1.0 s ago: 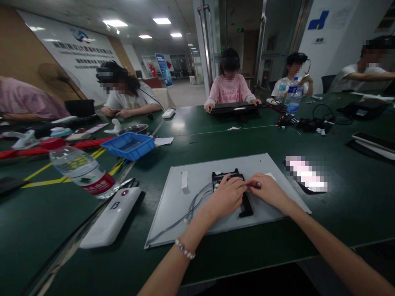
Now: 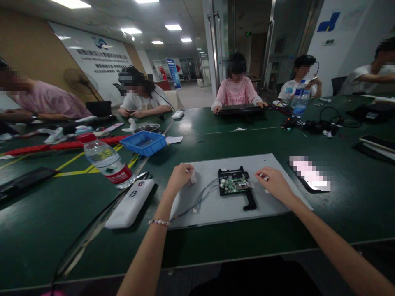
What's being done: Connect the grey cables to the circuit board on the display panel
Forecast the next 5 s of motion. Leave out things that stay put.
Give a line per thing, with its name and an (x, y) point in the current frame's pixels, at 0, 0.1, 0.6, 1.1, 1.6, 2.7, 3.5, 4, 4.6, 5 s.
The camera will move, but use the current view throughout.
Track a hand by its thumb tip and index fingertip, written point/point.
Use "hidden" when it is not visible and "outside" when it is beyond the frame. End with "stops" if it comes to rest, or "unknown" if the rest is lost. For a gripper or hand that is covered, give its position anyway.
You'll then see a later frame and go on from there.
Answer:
long white tape strip: (193, 177) (196, 179) (207, 196) (205, 196) (206, 195) (205, 198) (197, 186) (194, 180) stops
left hand: (193, 172)/(196, 170) (195, 169)/(196, 170) (201, 185)/(201, 182) (203, 199)/(206, 189) (203, 201)/(207, 192) (208, 199)/(208, 192) (202, 191)/(204, 190) (196, 189)/(197, 189) (225, 170)/(225, 172) (223, 164)/(225, 166)
right hand: (258, 176)/(255, 178) (259, 176)/(255, 177) (252, 178)/(246, 177) (217, 211)/(212, 208) (214, 206)/(213, 207) (253, 179)/(247, 176) (253, 187)/(248, 180) (266, 177)/(264, 176) (266, 172)/(264, 172) (265, 173)/(263, 173)

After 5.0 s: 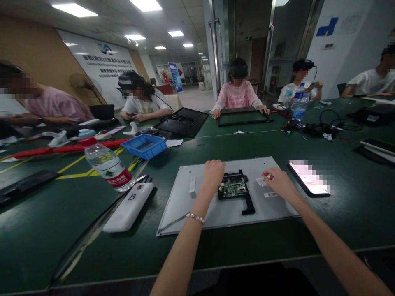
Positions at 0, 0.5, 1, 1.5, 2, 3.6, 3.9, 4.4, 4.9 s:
small white tape piece: hidden (223, 167) (223, 168) (223, 168) (223, 168) hidden (241, 168) hidden hidden
left hand: (222, 167)/(224, 169) (220, 168)/(219, 169) (190, 180)/(197, 175) (191, 177)/(196, 172) (224, 190)/(221, 167) (222, 203)/(220, 172) stops

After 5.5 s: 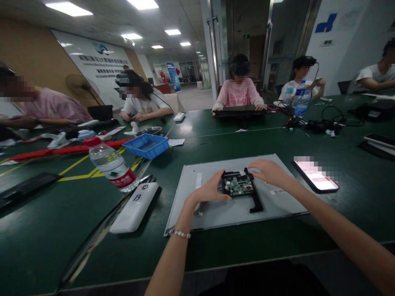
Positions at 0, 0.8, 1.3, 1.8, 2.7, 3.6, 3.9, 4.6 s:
left hand: (229, 200)/(225, 170) (229, 199)/(225, 169) (242, 173)/(243, 169) (243, 171)/(240, 175) (240, 170)/(239, 173) (241, 171)/(241, 173) (245, 172)/(241, 173) (241, 178)/(244, 174)
right hand: (252, 172)/(248, 169) (269, 176)/(267, 176) (269, 177)/(266, 177) (268, 176)/(266, 176) (268, 176)/(266, 176) (268, 175)/(266, 175) (268, 175)/(266, 174) (265, 176)/(262, 175)

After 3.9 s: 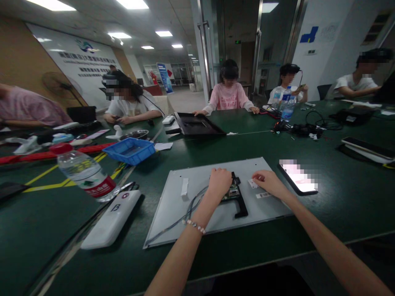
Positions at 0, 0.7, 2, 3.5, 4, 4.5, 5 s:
small white tape piece: hidden (248, 183) (243, 190) stops
left hand: (232, 178)/(229, 180) (227, 186)/(230, 181) (224, 188)/(228, 178) (179, 180)/(181, 175) (185, 188)/(187, 179) (187, 185)/(188, 181) (185, 182)/(185, 180)
right hand: (255, 180)/(252, 180) (251, 182)/(249, 181) (248, 187)/(245, 186) (244, 190)/(242, 189) (247, 186)/(244, 187) stops

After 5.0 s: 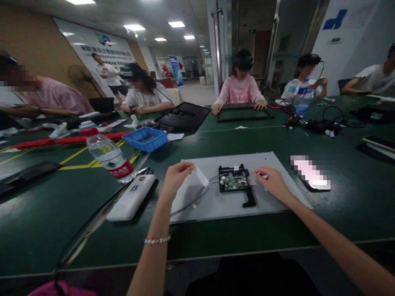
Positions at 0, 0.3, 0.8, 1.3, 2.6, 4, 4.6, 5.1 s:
long white tape strip: (201, 176) (206, 191) (203, 189) (202, 187) (204, 188) (199, 176) stops
small white tape piece: (251, 181) (251, 181) (251, 181) (251, 181) (251, 181) (262, 174) hidden hidden
small white tape piece: (236, 168) (236, 168) (236, 168) (236, 168) (236, 168) (236, 168) (236, 168) (246, 166)
left hand: (195, 168)/(195, 167) (201, 180)/(201, 181) (201, 182)/(204, 182) (199, 181)/(202, 176) (202, 184)/(207, 182) (192, 185)/(196, 184) (193, 185)/(201, 178) (196, 187)/(203, 179)
right hand: (256, 175)/(253, 175) (250, 176)/(244, 172) (211, 200)/(208, 200) (210, 199)/(207, 200) (216, 199)/(212, 195) (266, 171)/(264, 169) (235, 170)/(235, 169) (241, 163)/(238, 164)

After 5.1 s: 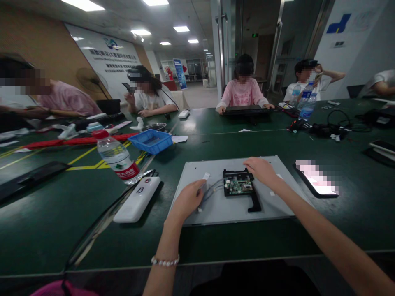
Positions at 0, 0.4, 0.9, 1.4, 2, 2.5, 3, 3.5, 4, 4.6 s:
small white tape piece: (252, 170) (260, 169) (259, 168) (258, 167) (258, 167) (259, 167) (259, 167) (252, 161) (227, 166) (229, 166)
left hand: (202, 190)/(209, 181) (204, 186)/(209, 179) (217, 168)/(217, 155) (229, 186)/(228, 159) (229, 194)/(229, 163) stops
right hand: (247, 166)/(244, 167) (263, 171)/(258, 168) (265, 170)/(262, 166) (260, 171)/(257, 168) (261, 168)/(257, 167) (266, 176)/(263, 176) (264, 169)/(261, 166) (253, 164)/(250, 163) (230, 171)/(227, 171) (259, 167)/(255, 165)

